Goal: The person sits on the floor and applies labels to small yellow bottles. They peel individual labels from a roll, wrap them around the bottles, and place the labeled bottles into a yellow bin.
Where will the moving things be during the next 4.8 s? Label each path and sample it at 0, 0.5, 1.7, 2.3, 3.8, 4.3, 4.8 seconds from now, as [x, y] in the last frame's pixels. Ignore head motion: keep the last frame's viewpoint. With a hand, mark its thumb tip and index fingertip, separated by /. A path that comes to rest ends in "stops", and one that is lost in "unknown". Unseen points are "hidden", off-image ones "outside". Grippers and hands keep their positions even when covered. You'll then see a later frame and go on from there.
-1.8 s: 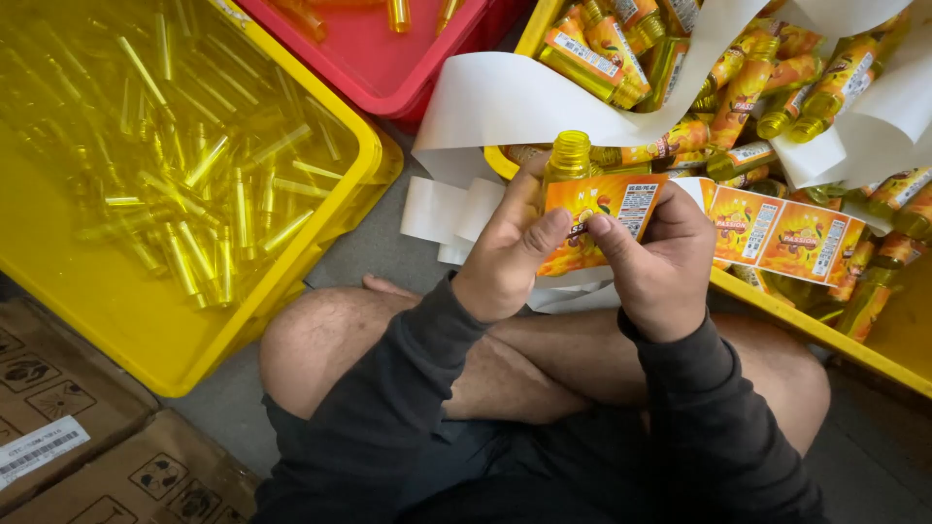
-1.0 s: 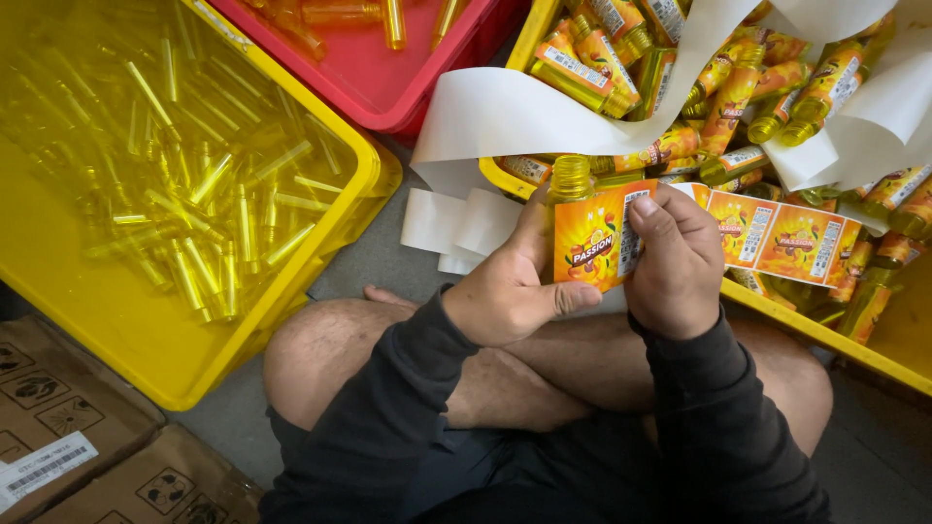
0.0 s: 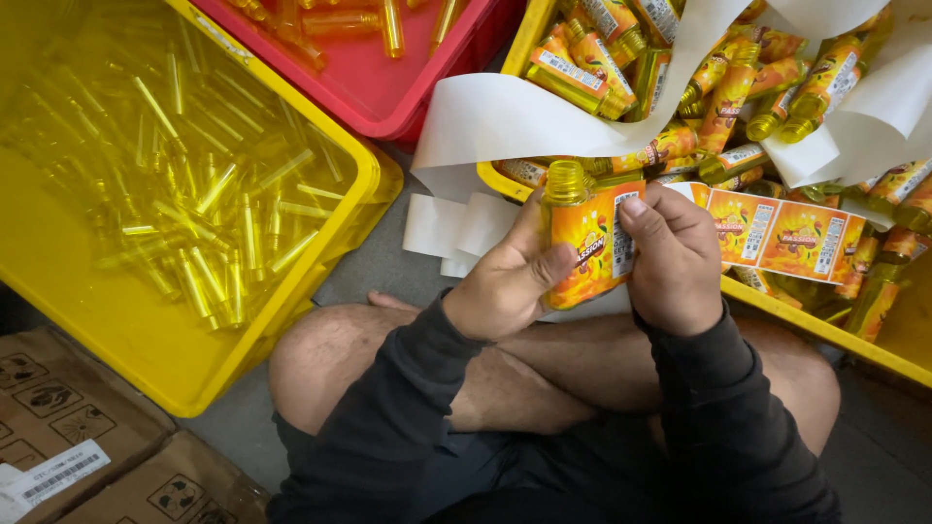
small yellow bottle: [568, 233] [581, 235] [517, 209] [411, 10] [372, 63] stops
orange Passion label: [590, 245] [588, 247] [525, 206] [411, 19] [373, 65] stops
strip of orange labels on white backing: [772, 236] [772, 236] [772, 236] [772, 236] [730, 262] [704, 271] [711, 250]
orange Passion label: [741, 229] [741, 229] [741, 229] [741, 229] [670, 268] [667, 284] [634, 259]
left hand: [570, 255]/[583, 172] [580, 273]/[584, 198] [508, 211]/[498, 199] [447, 141]/[444, 113] [612, 235]/[620, 218] [629, 300]/[631, 256] [595, 276]/[612, 240]
right hand: [633, 202]/[625, 234] [631, 194]/[623, 234] [564, 225]/[570, 192] [423, 28]/outside [695, 222]/[680, 243] [694, 241]/[673, 255] [618, 286]/[665, 278]

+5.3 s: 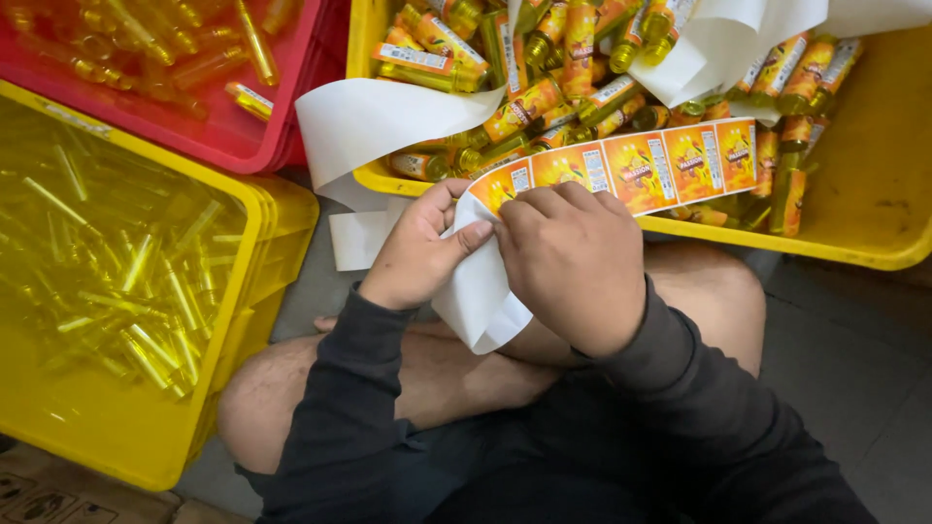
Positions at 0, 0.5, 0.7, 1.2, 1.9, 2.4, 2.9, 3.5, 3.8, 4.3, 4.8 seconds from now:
strip of orange labels on white backing: [590, 175] [593, 174] [595, 174] [587, 208] [565, 209] stops
orange Passion label: [502, 191] [510, 194] [512, 194] [667, 130] [349, 233] [187, 1] outside outside outside outside [446, 202]
small yellow bottle: hidden hidden hidden hidden hidden [179, 46] [179, 46] [179, 46] [222, 21] [192, 18] [321, 178]
orange Passion label: [571, 169] [580, 169] [582, 169] [590, 207] [600, 194] stops
left hand: [482, 231]/[483, 190] [487, 243]/[488, 194] [485, 248]/[489, 193] [450, 248]/[437, 185] [364, 262]/[324, 172] [257, 99]/[253, 74] [230, 87]/[217, 83] outside [273, 57]/[269, 54] [225, 57]/[194, 49] [349, 221]/[343, 142]
right hand: [504, 220]/[512, 219] [515, 237]/[529, 225] [523, 231]/[534, 230] [739, 157]/[730, 162] [405, 222]/[401, 218] outside outside outside outside outside [472, 192]/[483, 175]

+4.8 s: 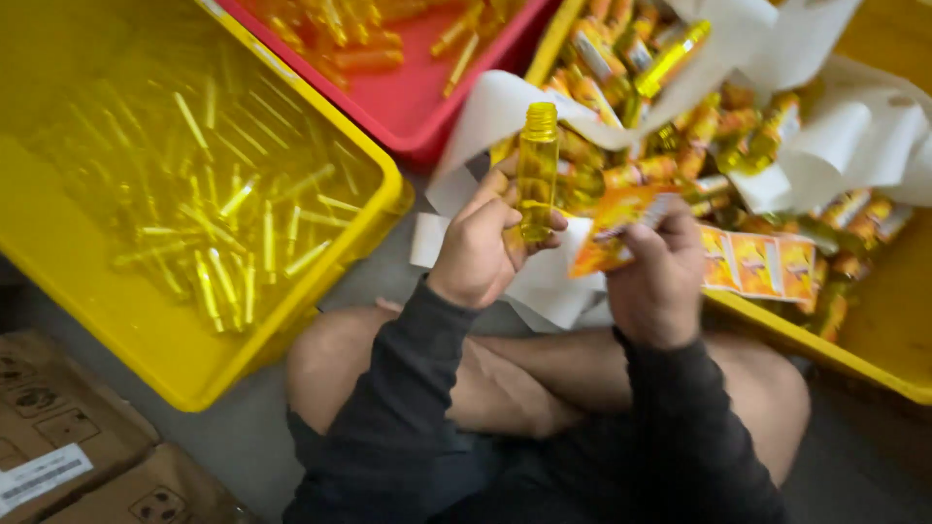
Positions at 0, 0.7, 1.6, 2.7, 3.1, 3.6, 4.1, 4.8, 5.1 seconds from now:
orange Passion label: [619, 229] [613, 256] [599, 255] [602, 265] [599, 263] [583, 269] [592, 268] [594, 272] [594, 258]
small yellow bottle: [537, 172] [557, 217] [566, 217] [578, 234] [579, 236] [568, 247] [588, 256] [591, 259] [589, 248]
left hand: [518, 218]/[533, 153] [546, 222]/[576, 190] [556, 228]/[587, 193] [597, 320]/[599, 217] [594, 282]/[604, 212] [527, 222]/[590, 202] [598, 300]/[605, 232] [595, 297]/[596, 245] [583, 278]/[582, 234]
right hand: [634, 228]/[648, 218] [620, 252]/[641, 241] [604, 253]/[624, 241] [648, 235]/[632, 254] [649, 234]/[631, 250] [627, 236]/[614, 258] [631, 228]/[620, 261] [621, 233]/[614, 259] [613, 238]/[613, 246]

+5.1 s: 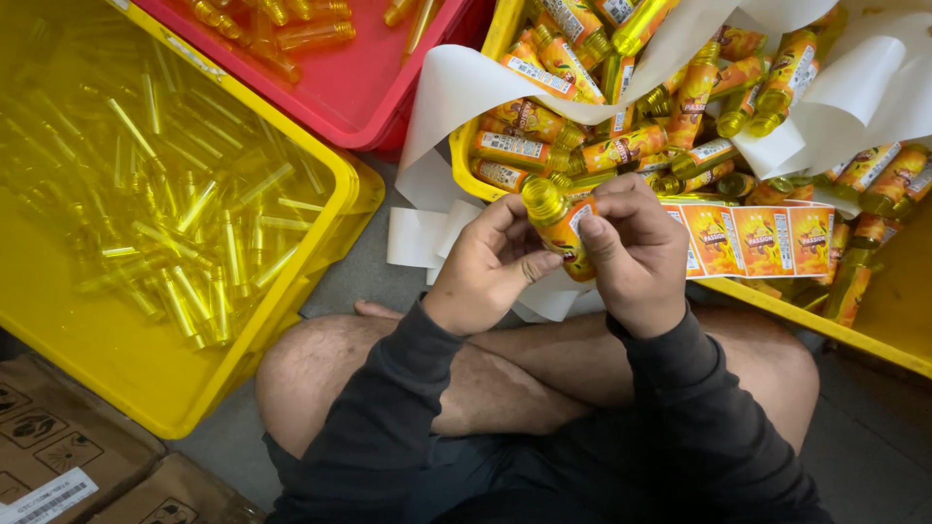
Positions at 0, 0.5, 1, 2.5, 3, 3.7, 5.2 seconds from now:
strip of orange labels on white backing: [734, 240] [734, 240] [734, 240] [737, 231] [729, 217] [725, 218] [680, 232]
orange Passion label: [569, 236] [547, 236] [519, 222] [760, 165] stops
small yellow bottle: [561, 229] [536, 228] [508, 217] [761, 159] stops
orange Passion label: [680, 240] [680, 240] [680, 240] [684, 277] [676, 241] [675, 234] [763, 227]
left hand: [557, 263]/[553, 212] [544, 239]/[543, 205] [509, 233]/[507, 192] [617, 272]/[613, 218] [599, 259]/[606, 197] [612, 264]/[613, 202] [573, 260]/[576, 209]
right hand: [585, 216]/[587, 225] [542, 233]/[553, 210] [544, 238]/[543, 197] [661, 222]/[644, 240] [612, 266]/[652, 258] [650, 266]/[641, 265] [753, 233]/[751, 163]

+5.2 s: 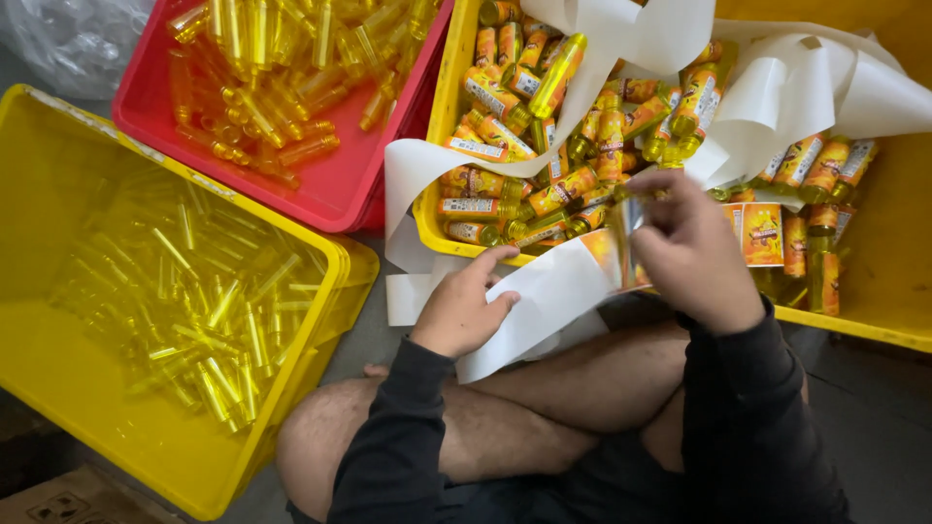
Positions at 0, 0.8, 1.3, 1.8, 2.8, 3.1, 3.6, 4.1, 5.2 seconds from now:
strip of orange labels on white backing: [612, 255] [668, 234] stops
orange Passion label: [629, 240] [482, 246] [503, 266] [450, 158] [544, 123] [571, 170] [572, 227] [552, 257] [512, 275]
small yellow bottle: hidden hidden hidden hidden [317, 100] [369, 215] [474, 273] [460, 271] [468, 258]
left hand: [514, 296]/[513, 251] [488, 283]/[458, 211] [512, 296]/[486, 218] [414, 217]/[395, 173] [324, 113]/[306, 109] [360, 222]/[349, 191] [448, 264]/[451, 227] [451, 267]/[441, 222] [446, 267]/[458, 219]
right hand: [653, 245]/[632, 187] [515, 275]/[546, 215] [522, 259]/[537, 274] [467, 165]/[481, 193] [568, 181]/[556, 143] [579, 215]/[589, 186] [590, 258]/[589, 227] [556, 262]/[563, 256] [517, 278]/[526, 269]

